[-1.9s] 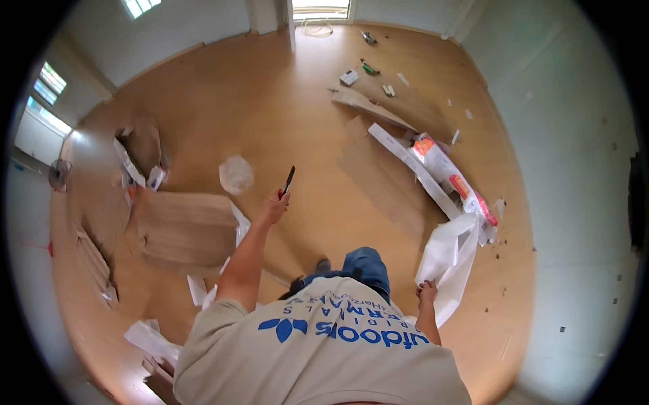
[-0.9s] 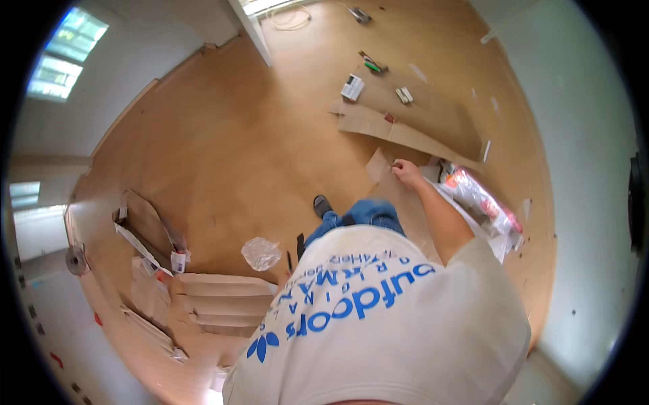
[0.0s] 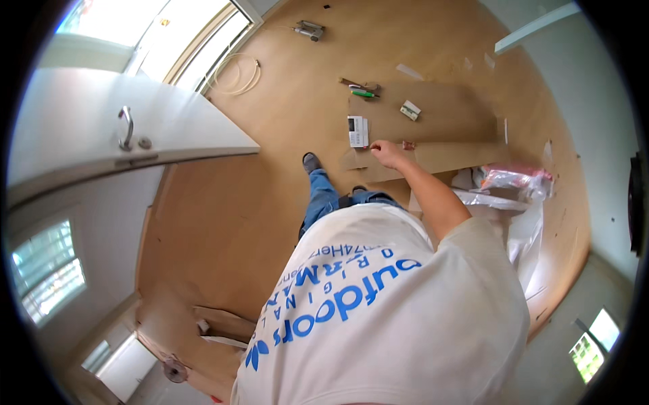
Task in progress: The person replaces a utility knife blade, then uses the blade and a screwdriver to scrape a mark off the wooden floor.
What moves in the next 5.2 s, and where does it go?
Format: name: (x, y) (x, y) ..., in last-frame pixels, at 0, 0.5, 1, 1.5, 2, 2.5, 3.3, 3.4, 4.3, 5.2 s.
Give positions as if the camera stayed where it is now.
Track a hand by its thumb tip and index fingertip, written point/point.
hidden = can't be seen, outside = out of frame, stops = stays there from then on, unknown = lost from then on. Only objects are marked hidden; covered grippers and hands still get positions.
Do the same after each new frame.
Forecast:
red utility knife: (307, 230) (239, 133) (281, 106) (267, 92) (285, 91) (335, 67) (382, 76) (382, 90) (370, 103) (362, 83)
green utility knife: (362, 93) (362, 93) (362, 93) (362, 93) (372, 109) (380, 138) (393, 90) (394, 106) (390, 125) (408, 119)
left hand: (290, 267)/(289, 272) (242, 132)/(240, 139) (287, 104)/(282, 106) (271, 93)/(267, 93) (287, 92)/(281, 91) (331, 70)/(331, 72) (381, 73)/(374, 86) (381, 88)/(374, 102) (364, 103)/(354, 105) (355, 79)/(343, 91)
right hand: (374, 153)/(373, 151) (382, 136)/(382, 138) (358, 105)/(356, 106) (364, 104)/(361, 108) (369, 107)/(368, 119) (372, 140)/(375, 147) (384, 99)/(403, 92) (385, 114)/(403, 106) (381, 130)/(397, 128) (400, 126)/(411, 128)

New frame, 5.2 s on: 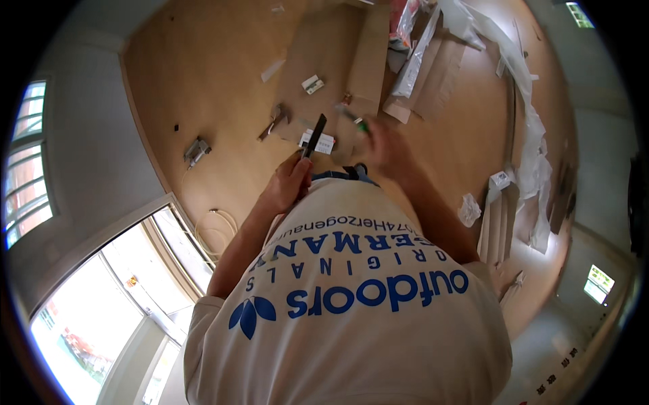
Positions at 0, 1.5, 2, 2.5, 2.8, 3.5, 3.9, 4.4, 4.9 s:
red utility knife: (308, 151) (314, 151) (317, 151) (319, 152) (318, 149) (306, 152) (305, 142) (300, 150) (285, 144)
green utility knife: (362, 126) (337, 138) (344, 139) (355, 134) (352, 135) (392, 123) (345, 135) (380, 115) (414, 202)
left hand: (303, 158)/(309, 171) (313, 157)/(308, 167) (318, 157)/(311, 166) (319, 157)/(312, 167) (319, 154)/(312, 163) (309, 158)/(304, 168) (308, 140)/(313, 154) (298, 143)/(310, 161) (295, 147)/(293, 143)
right hand: (364, 134)/(367, 122) (337, 144)/(339, 130) (346, 146)/(347, 132) (355, 141)/(358, 134) (351, 143)/(353, 132) (382, 127)/(386, 121) (341, 143)/(344, 126) (373, 117)/(377, 109) (410, 204)/(416, 203)

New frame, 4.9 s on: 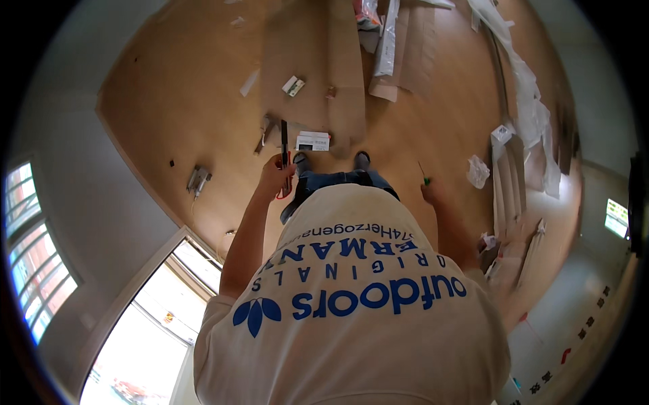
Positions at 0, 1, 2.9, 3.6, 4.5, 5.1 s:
red utility knife: (285, 160) (370, 129) hidden hidden hidden hidden
green utility knife: (426, 182) (464, 230) (546, 82) hidden (571, 67) (586, 78)
left hand: (295, 163)/(292, 158) (349, 162)/(344, 159) (499, 6)/(493, 6) (524, 1)/outside (559, 27)/(556, 26) (574, 38)/(571, 36)
right hand: (423, 186)/(429, 183) (461, 223)/(461, 229) (538, 69)/(537, 72) (559, 60)/(557, 61) (570, 61)/(569, 61) (586, 75)/(585, 77)

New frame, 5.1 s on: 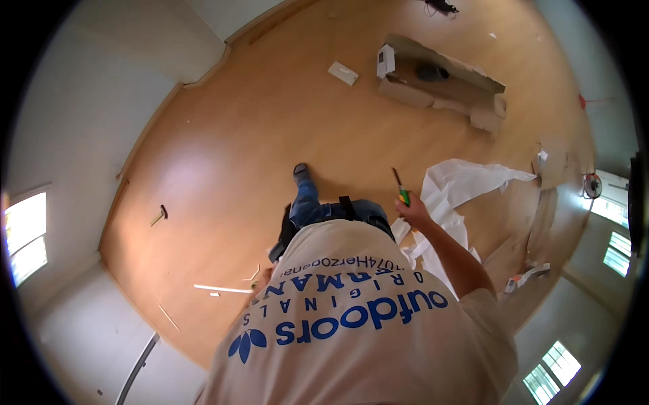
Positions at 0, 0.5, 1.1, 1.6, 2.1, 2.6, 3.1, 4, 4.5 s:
green utility knife: (404, 195) (345, 140) (368, 106) (361, 80) (354, 69) (346, 56) (343, 49) stops
left hand: (277, 267)/(273, 266) (281, 150)/(275, 146) (301, 69)/(294, 77) (322, 52)/(322, 50) (345, 67)/(348, 63) (325, 57)/(330, 54) (338, 56)/(343, 48) stops
right hand: (397, 201)/(402, 202) (352, 142)/(351, 138) (364, 107)/(360, 113) (362, 77)/(361, 79) (354, 66)/(356, 68) (346, 57)/(347, 54) (344, 51)/(345, 48) stops

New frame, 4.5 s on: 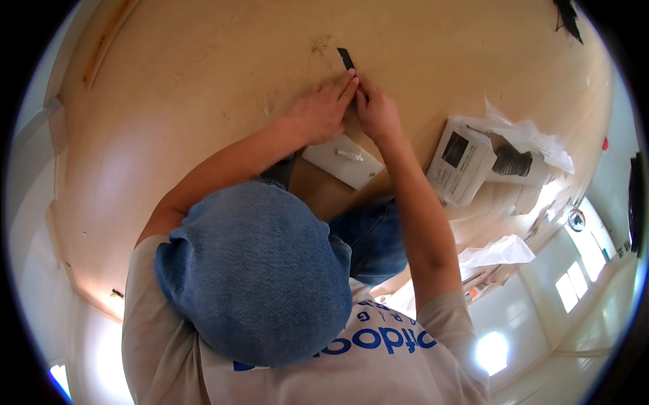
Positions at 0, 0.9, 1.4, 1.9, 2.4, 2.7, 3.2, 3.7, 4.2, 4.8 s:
green utility knife: (356, 77) (355, 86) (354, 76) (361, 72) (367, 76) (363, 83) (370, 80) (367, 84) (365, 87) (361, 88)
left hand: (342, 121)/(353, 78) (344, 137)/(355, 91) (347, 127)/(351, 80) (350, 119)/(359, 74) (352, 122)/(363, 79) (347, 130)/(359, 87) (354, 123)/(368, 85) (347, 126)/(365, 88) (344, 129)/(365, 92) (344, 132)/(360, 96)
right hand: (357, 89)/(357, 73) (359, 101)/(358, 84) (355, 93)/(356, 74) (361, 87)/(361, 69) (366, 92)/(368, 73) (366, 99)/(368, 80) (368, 95)/(372, 76) (367, 97)/(369, 77) (367, 101)/(368, 83) (362, 105)/(364, 84)

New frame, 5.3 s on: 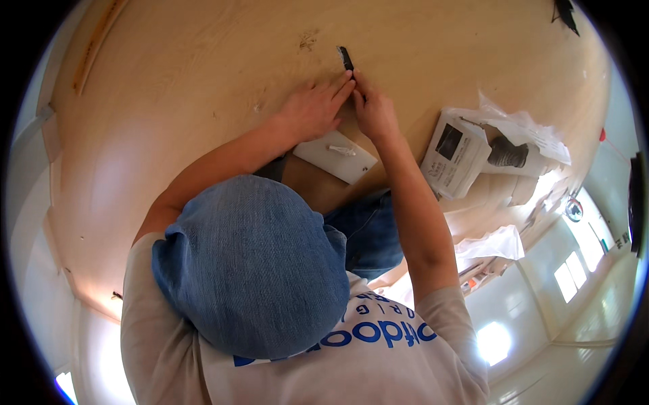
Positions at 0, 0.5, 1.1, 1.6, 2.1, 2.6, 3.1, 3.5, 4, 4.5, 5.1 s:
green utility knife: (353, 75) (353, 79) (385, 117) (319, 88) (317, 84) (322, 73) (328, 74) (329, 72) (308, 72) (308, 62) (307, 57)
left hand: (338, 118)/(350, 82) (338, 122)/(352, 84) (333, 109)/(341, 72) (303, 122)/(310, 95) (308, 125)/(313, 90) (311, 114)/(318, 77) (314, 113)/(324, 79) (313, 107)/(325, 76) (301, 117)/(305, 80) (304, 105)/(307, 65) (302, 104)/(305, 62)
right hand: (354, 90)/(355, 71) (354, 94)/(356, 75) (381, 106)/(384, 105) (319, 107)/(320, 82) (322, 105)/(321, 83) (323, 93)/(327, 71) (332, 94)/(332, 73) (333, 92)/(334, 70) (319, 95)/(315, 73) (313, 80)/(317, 60) (312, 78)/(315, 57)

